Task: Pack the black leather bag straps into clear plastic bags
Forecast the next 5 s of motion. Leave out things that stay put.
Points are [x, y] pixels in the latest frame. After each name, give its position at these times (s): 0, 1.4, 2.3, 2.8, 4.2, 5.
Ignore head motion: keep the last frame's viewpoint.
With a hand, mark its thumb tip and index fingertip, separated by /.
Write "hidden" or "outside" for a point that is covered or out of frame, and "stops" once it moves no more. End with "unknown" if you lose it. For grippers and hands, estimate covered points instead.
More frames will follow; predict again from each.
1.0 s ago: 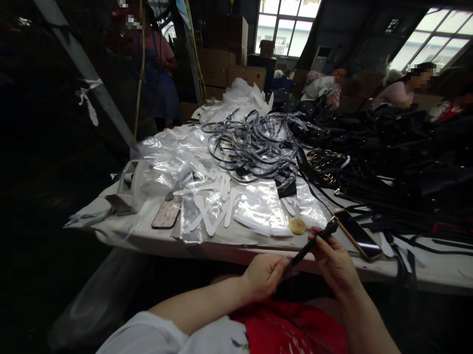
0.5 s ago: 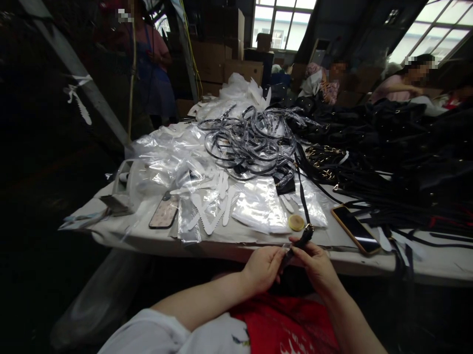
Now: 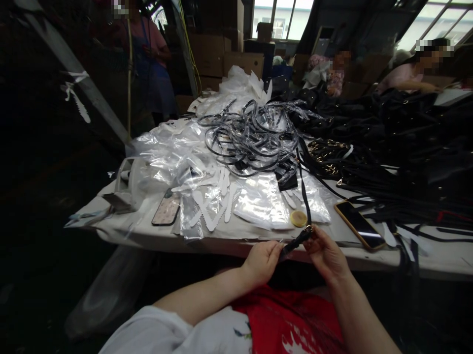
black leather strap: [302, 237] [303, 248] [309, 247] [316, 250] [303, 227] [319, 224]
clear plastic sleeve bag: [285, 252] [288, 259] [292, 257] [294, 260] [289, 250] [298, 253]
left hand: [282, 243]/[279, 260] [301, 274]/[300, 254] [291, 250]/[297, 261] [291, 252]/[293, 276] [291, 241]/[295, 257] [298, 232]/[302, 257]
right hand: [314, 226]/[313, 225] [305, 248]/[308, 239] [309, 243]/[314, 243] [315, 247]/[323, 245] [296, 235]/[290, 232] [301, 231]/[288, 223]

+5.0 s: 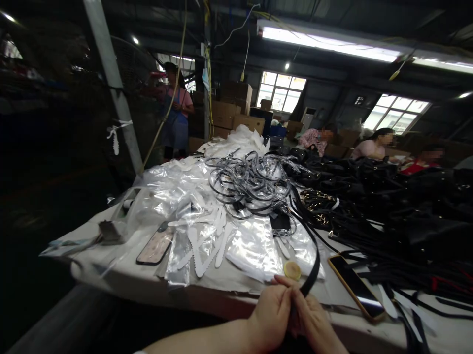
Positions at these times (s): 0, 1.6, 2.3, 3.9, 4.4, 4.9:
black leather strap: [312, 277] [382, 255] [401, 256] outside [361, 249] [266, 209]
clear plastic sleeve bag: [293, 313] [308, 308] [379, 273] outside [368, 255] [266, 209]
left hand: [292, 285]/[297, 320] [380, 238]/[382, 266] [460, 179]/[466, 207] [348, 281]/[327, 270] [325, 238]/[320, 233] [272, 227]/[275, 221]
right hand: [294, 284]/[282, 274] [403, 234]/[373, 216] outside/[429, 177] unknown

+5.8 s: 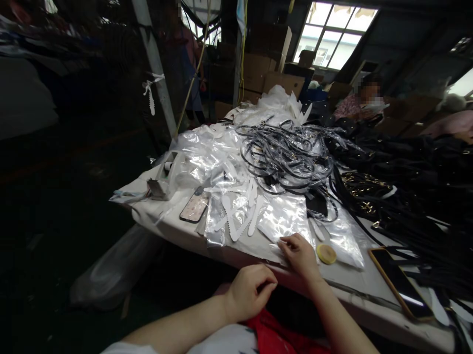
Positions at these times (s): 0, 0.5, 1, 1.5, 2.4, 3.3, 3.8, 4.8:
clear plastic sleeve bag: [285, 221] [288, 240] [344, 312] [306, 301] [314, 286] [319, 303] [321, 309] [320, 312]
left hand: [273, 285]/[277, 290] [278, 258]/[283, 242] [349, 333]/[343, 334] [307, 215]/[311, 222] [320, 295]/[315, 311] [331, 308]/[326, 319] [329, 306]/[329, 324] [334, 317]/[326, 325]
right hand: [280, 241]/[280, 240] [300, 235]/[296, 245] unknown

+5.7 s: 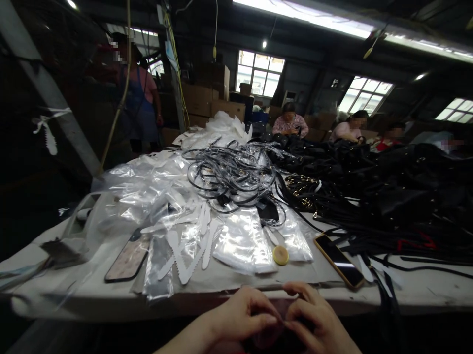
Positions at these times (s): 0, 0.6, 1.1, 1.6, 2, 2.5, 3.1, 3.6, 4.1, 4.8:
clear plastic sleeve bag: [279, 320] [269, 293] [275, 300] [308, 339] outside outside outside outside [305, 344] [300, 347]
black leather strap: hidden [308, 220] [335, 200] [355, 269] [336, 291] [329, 318] [360, 312] [314, 297] [308, 294] [296, 297]
left hand: [279, 325]/[283, 327] [271, 297]/[262, 314] [272, 304]/[267, 314] [306, 351]/[306, 353] outside outside outside [303, 353]/outside [298, 341]/outside [293, 339]/outside
right hand: [292, 320]/[290, 327] [315, 231]/[310, 226] [339, 207]/[339, 213] [353, 267]/[339, 235] [324, 297]/[306, 294] [346, 284]/[338, 298] [367, 295]/[350, 306] [313, 296]/[293, 298] [298, 304]/[283, 297] [298, 289]/[293, 286]

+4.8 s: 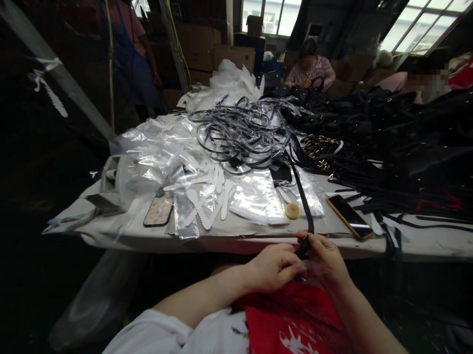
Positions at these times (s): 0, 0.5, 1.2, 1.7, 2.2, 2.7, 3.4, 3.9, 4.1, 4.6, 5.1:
clear plastic sleeve bag: [307, 273] [306, 263] [294, 258] [291, 256] [297, 254] [294, 266] [296, 256] [287, 253] [287, 260] [285, 253] [291, 252]
black leather strap: [307, 240] [333, 235] [371, 246] [352, 250] [348, 249] [342, 247] [325, 234] [313, 236] [315, 233] [308, 233] [306, 233]
left hand: [302, 268]/[304, 278] [303, 270]/[299, 280] [293, 265]/[287, 264] [296, 266]/[290, 267] [298, 268]/[290, 268] [300, 262]/[302, 272] [300, 243]/[307, 260] [286, 242]/[280, 260] [290, 245]/[286, 266] [287, 241]/[285, 266] [292, 245]/[290, 266]
right hand: [310, 234]/[304, 233] [320, 231]/[306, 235] [400, 234]/[379, 238] [374, 237]/[358, 242] [369, 236]/[353, 242] [356, 230]/[345, 235] [320, 230]/[306, 226] [325, 218]/[316, 217] [326, 218]/[318, 214] [320, 219]/[307, 219] [308, 222]/[308, 219]

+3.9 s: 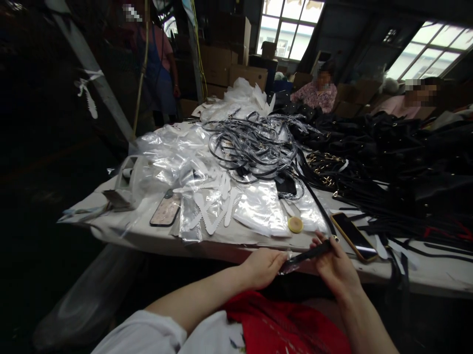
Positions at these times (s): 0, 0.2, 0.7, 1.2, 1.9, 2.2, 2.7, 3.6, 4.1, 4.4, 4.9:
clear plastic sleeve bag: [289, 265] [288, 274] [287, 266] [293, 266] [297, 257] [299, 264] [301, 260] [296, 269] [316, 258] [350, 242] [320, 260]
black leather strap: [316, 251] [318, 248] [311, 248] [309, 247] [306, 229] [330, 245] [322, 225] [358, 258] [362, 253] [360, 233] [443, 210]
left hand: [289, 254]/[281, 273] [292, 258]/[287, 280] [289, 254]/[286, 279] [294, 258]/[291, 280] [295, 249]/[297, 268] [298, 253]/[296, 270] [300, 245]/[302, 266] [298, 254]/[291, 271] [322, 242]/[316, 261] [356, 219]/[350, 241] [416, 199]/[392, 219]
right hand: [328, 234]/[319, 232] [329, 234]/[322, 229] [323, 234]/[311, 233] [312, 236]/[311, 233] [303, 238]/[298, 234] [344, 245]/[336, 244] [308, 241]/[300, 232] [437, 223]/[411, 214] [405, 218]/[368, 210] [370, 204]/[339, 205] outside/[415, 179]

